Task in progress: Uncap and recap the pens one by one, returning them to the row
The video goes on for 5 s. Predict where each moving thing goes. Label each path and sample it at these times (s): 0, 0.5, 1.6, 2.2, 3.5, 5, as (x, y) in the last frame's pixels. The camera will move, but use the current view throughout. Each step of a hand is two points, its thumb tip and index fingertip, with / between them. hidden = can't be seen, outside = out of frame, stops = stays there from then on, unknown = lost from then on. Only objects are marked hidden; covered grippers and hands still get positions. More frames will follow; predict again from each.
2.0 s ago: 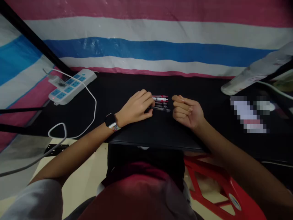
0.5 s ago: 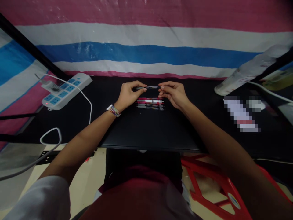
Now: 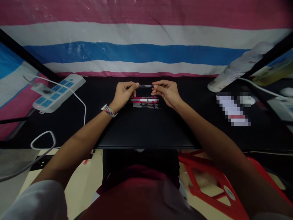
dark grey pen: (144, 86) (144, 84) (150, 83) (153, 82) (146, 86) (146, 86)
left hand: (141, 82)/(138, 93) (140, 85)/(136, 85) (131, 84)/(131, 82) (130, 84)/(130, 81) (138, 88)/(136, 86) (137, 83)/(136, 94)
right hand: (151, 84)/(153, 84) (154, 83)/(156, 83) (159, 83)/(160, 82) (163, 82)/(163, 80) (156, 85)/(157, 84) (156, 86)/(157, 84)

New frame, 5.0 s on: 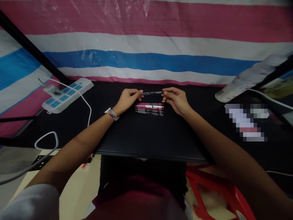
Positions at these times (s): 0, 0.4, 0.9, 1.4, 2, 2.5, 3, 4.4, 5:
dark grey pen: (152, 93) (152, 93) (153, 91) (155, 90) (155, 89) (149, 91) (149, 100) (144, 102) (144, 102)
left hand: (143, 89)/(141, 100) (144, 94)/(143, 93) (145, 92)/(144, 91) (146, 94)/(145, 92) (146, 94)/(145, 92) (143, 87)/(142, 93) (144, 98)/(143, 99) (145, 93)/(148, 98) (142, 93)/(147, 97)
right hand: (162, 92)/(163, 91) (163, 92)/(163, 90) (168, 90)/(165, 87) (169, 87)/(163, 86) (166, 90)/(164, 82) (163, 89)/(163, 87) (159, 100)/(158, 100) (159, 96)/(155, 96) (152, 105)/(150, 108)

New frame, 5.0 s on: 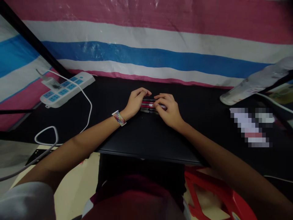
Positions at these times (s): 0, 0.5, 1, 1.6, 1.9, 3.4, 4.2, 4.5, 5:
dark grey pen: (150, 111) (150, 116) (154, 107) (154, 91) (155, 92) (164, 87) (166, 87) (166, 87) (155, 90)
left hand: (146, 90)/(150, 95) (144, 88)/(148, 93) (153, 93)/(153, 98) (149, 90)/(151, 90) (148, 88)/(147, 95) (142, 86)/(142, 85) (141, 80)/(139, 91) (143, 83)/(141, 90) (148, 92)/(146, 90)
right hand: (156, 104)/(153, 107) (148, 116)/(147, 115) (154, 108)/(151, 109) (167, 93)/(165, 91) (165, 93)/(164, 91) (174, 89)/(173, 86) (176, 88)/(175, 85) (175, 89)/(173, 86) (168, 91)/(166, 90)

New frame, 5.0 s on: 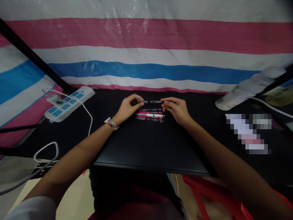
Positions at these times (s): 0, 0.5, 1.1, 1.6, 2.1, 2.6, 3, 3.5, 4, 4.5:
right hand: (162, 102)/(161, 100) (163, 102)/(161, 99) (162, 102)/(161, 99) (162, 101)/(161, 100) (167, 96)/(160, 95) (166, 97)/(162, 96) (170, 97)/(164, 95) stops

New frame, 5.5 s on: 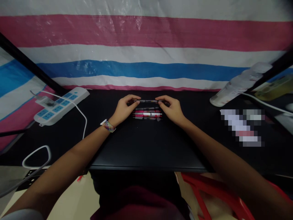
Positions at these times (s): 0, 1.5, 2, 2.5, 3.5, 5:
dark grey pen: (147, 119) (147, 119) (147, 119) (141, 118) (148, 105) (147, 100)
left hand: (139, 102)/(141, 100) (139, 106)/(141, 106) (139, 106)/(141, 107) (138, 106)/(141, 107) (143, 104)/(144, 105) (141, 101)/(138, 101)
right hand: (158, 102)/(155, 100) (157, 109)/(151, 105) (147, 122)/(145, 125) (144, 122)/(142, 121) (155, 104)/(153, 104) (158, 100)/(158, 98)

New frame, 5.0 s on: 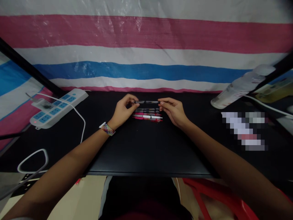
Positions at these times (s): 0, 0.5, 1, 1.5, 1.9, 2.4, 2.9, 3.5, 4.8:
dark grey pen: (147, 102) (155, 100) (157, 100) (158, 98) (158, 99) (148, 103) stops
left hand: (141, 103)/(138, 103) (135, 99)/(134, 100) (135, 97)/(133, 102) (134, 97)/(133, 99) (133, 98)/(133, 98) (140, 102)/(138, 105) (140, 103)/(138, 99) (138, 106)/(142, 97) (141, 103)/(141, 100)
right hand: (159, 103)/(159, 100) (164, 99)/(164, 98) (167, 99)/(165, 98) (168, 98)/(166, 97) (168, 98)/(166, 97) (160, 103)/(159, 100) stops

